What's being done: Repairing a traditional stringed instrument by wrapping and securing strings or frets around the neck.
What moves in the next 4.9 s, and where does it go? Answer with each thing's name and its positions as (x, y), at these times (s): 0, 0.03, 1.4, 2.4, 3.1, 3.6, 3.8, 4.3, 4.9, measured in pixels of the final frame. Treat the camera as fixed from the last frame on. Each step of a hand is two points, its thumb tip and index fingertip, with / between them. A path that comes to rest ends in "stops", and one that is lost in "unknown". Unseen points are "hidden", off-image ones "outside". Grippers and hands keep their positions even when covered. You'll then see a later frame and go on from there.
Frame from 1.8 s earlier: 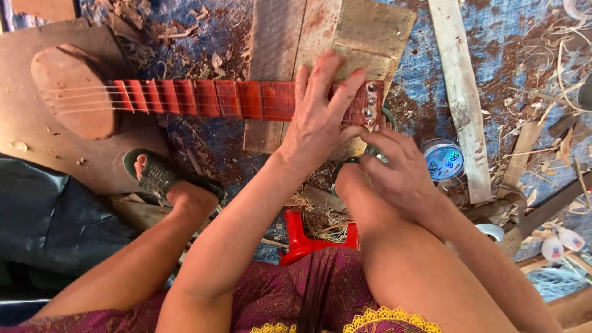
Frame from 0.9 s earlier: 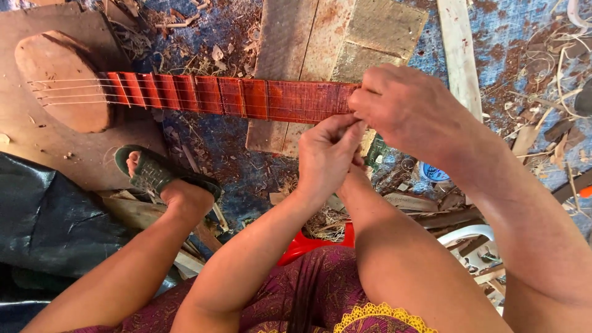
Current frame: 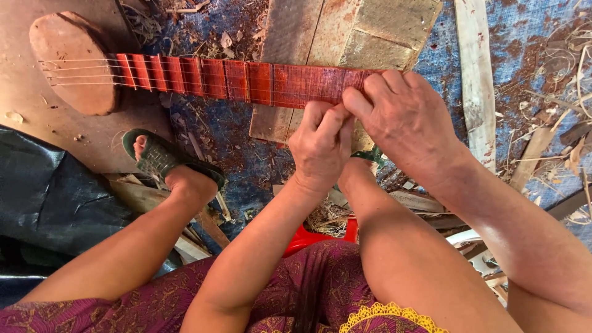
left hand: (348, 111)/(346, 110) (349, 111)/(346, 111) (348, 111)/(352, 109) (351, 109)/(351, 113) (354, 105)/(349, 119) (354, 112)/(359, 109) (350, 119)/(351, 121) (353, 101)/(353, 107) (353, 109)/(344, 106)
right hand: (374, 91)/(365, 104) (374, 91)/(364, 103) (376, 99)/(374, 107) (365, 115)/(376, 103) (377, 98)/(381, 107) (380, 110)/(385, 100) (378, 111)/(382, 99) (379, 109)/(380, 111) (358, 124)/(360, 126)

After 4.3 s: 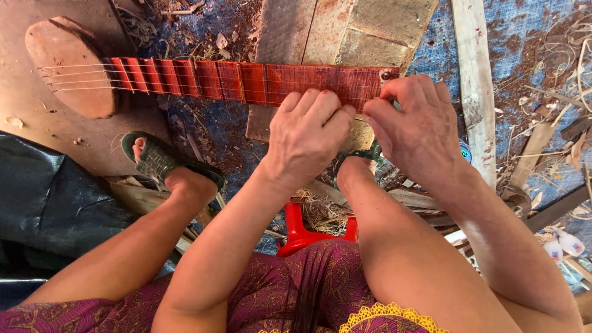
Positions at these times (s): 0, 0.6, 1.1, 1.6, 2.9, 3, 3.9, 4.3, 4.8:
wooden stringed instrument with red neck: (212, 80) (212, 81) (212, 78) (227, 72) (218, 72) (219, 73) (224, 72) stops
left hand: (346, 103)/(346, 108) (347, 110)/(339, 106) (358, 125)/(364, 80) (391, 98)/(398, 45) (385, 116)/(387, 123) (380, 107)/(384, 104) (367, 109)/(369, 111) (354, 99)/(346, 93) (357, 112)/(347, 107)
right hand: (374, 109)/(375, 111) (353, 124)/(355, 126) (421, 92)/(418, 100) (448, 75)/(440, 77) (385, 106)/(377, 106) (387, 90)/(375, 78) (392, 92)/(387, 101) (386, 97)/(390, 101) (377, 106)/(383, 115)

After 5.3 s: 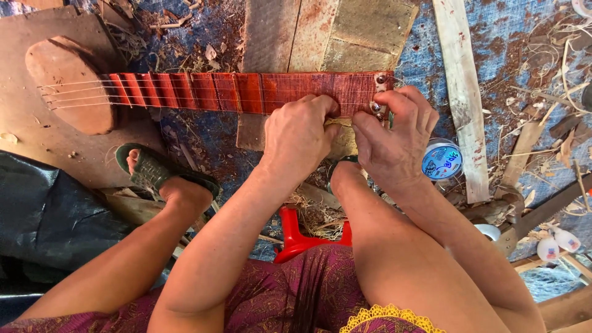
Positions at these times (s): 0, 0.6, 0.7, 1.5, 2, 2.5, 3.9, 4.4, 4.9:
left hand: (336, 129)/(332, 114) (333, 112)/(337, 115) (324, 114)/(336, 115) (340, 118)/(336, 113) (346, 108)/(335, 111) (327, 128)/(337, 112) (343, 115)/(336, 109) (342, 106)/(339, 111) (337, 113)/(335, 111)
right hand: (354, 115)/(362, 124) (352, 116)/(361, 125) (355, 121)/(363, 125) (349, 121)/(360, 125) (350, 115)/(361, 121) (352, 118)/(361, 123) (346, 117)/(354, 122) (350, 122)/(356, 120) (366, 120)/(363, 116)

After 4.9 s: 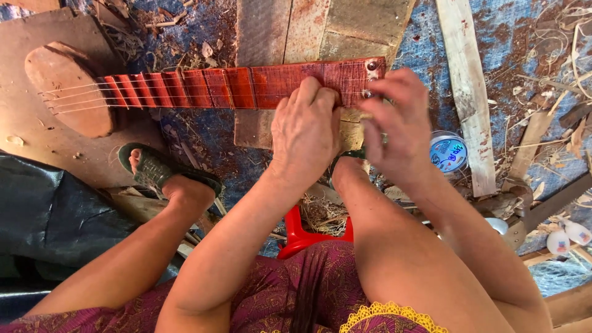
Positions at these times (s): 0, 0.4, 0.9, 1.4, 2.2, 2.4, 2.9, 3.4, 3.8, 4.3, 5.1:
left hand: (334, 107)/(332, 104) (339, 108)/(333, 107) (335, 101)/(334, 105) (336, 101)/(335, 102) (343, 105)/(334, 99) (335, 110)/(340, 105) (342, 107)/(337, 104) (341, 110)/(336, 106) (348, 108)/(345, 104) (376, 129)/(362, 61) (380, 118)/(378, 49)
right hand: (362, 112)/(359, 108) (344, 96)/(354, 103) (348, 97)/(355, 101) (363, 93)/(371, 92) (350, 102)/(363, 107) (351, 104)/(357, 107) (338, 109)/(361, 103) (347, 100)/(360, 102) (405, 83)/(397, 115) (428, 81)/(420, 84) (414, 95)/(412, 75)

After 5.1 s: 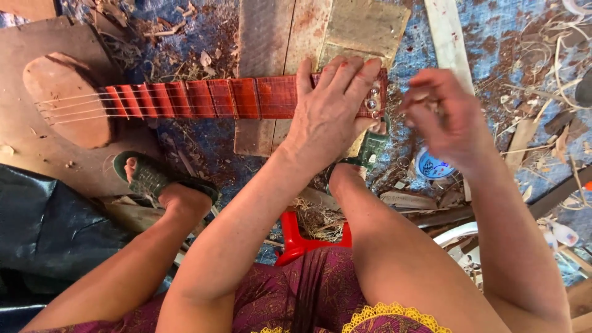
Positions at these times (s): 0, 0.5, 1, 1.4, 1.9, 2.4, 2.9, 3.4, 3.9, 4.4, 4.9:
wooden stringed instrument with red neck: (205, 99) (201, 98) (229, 96) (228, 98) (213, 105) (186, 107) (186, 105) (195, 104) (199, 105) stops
left hand: (377, 125)/(375, 60) (377, 127)/(375, 61) (390, 113)/(392, 66) (375, 93)/(388, 68) (364, 105)/(379, 71) (354, 116)/(352, 95) (355, 124)/(360, 118) (348, 115)/(340, 110) (347, 113)/(344, 111) (342, 118)/(344, 119) (348, 112)/(348, 111)
right hand: (410, 104)/(408, 85) (409, 87)/(399, 79) (449, 97)/(432, 110) (437, 80)/(437, 102) (425, 80)/(444, 104) (415, 86)/(413, 104) (373, 98)/(367, 94) (372, 98)/(367, 112) (377, 100)/(366, 112) (360, 106)/(364, 115) (357, 111)/(366, 122)

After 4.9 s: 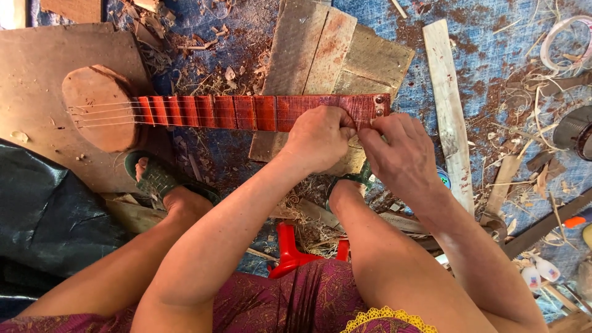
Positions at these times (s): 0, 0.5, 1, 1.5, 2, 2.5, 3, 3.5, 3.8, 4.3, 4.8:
wooden stringed instrument with red neck: (226, 113) (224, 112) (226, 111) (228, 107) (232, 111) (235, 112) (233, 117) (234, 117) (226, 135) (134, 158) hidden
left hand: (353, 132)/(353, 132) (353, 132)/(353, 133) (351, 133)/(353, 133) (361, 135)/(365, 99) (385, 141)/(379, 91) (387, 143)/(384, 91) (343, 137)/(335, 83) (196, 145)/(202, 138) (124, 149)/(146, 113) (46, 195)/(102, 116) unknown
right hand: (362, 132)/(369, 142) (361, 137)/(366, 137) (372, 128)/(372, 141) (422, 114)/(418, 112) (421, 106)/(416, 111) (428, 109)/(422, 116) (474, 116)/(484, 97) (403, 103)/(383, 89) (410, 146)/(393, 126) (526, 235)/(547, 210) unknown

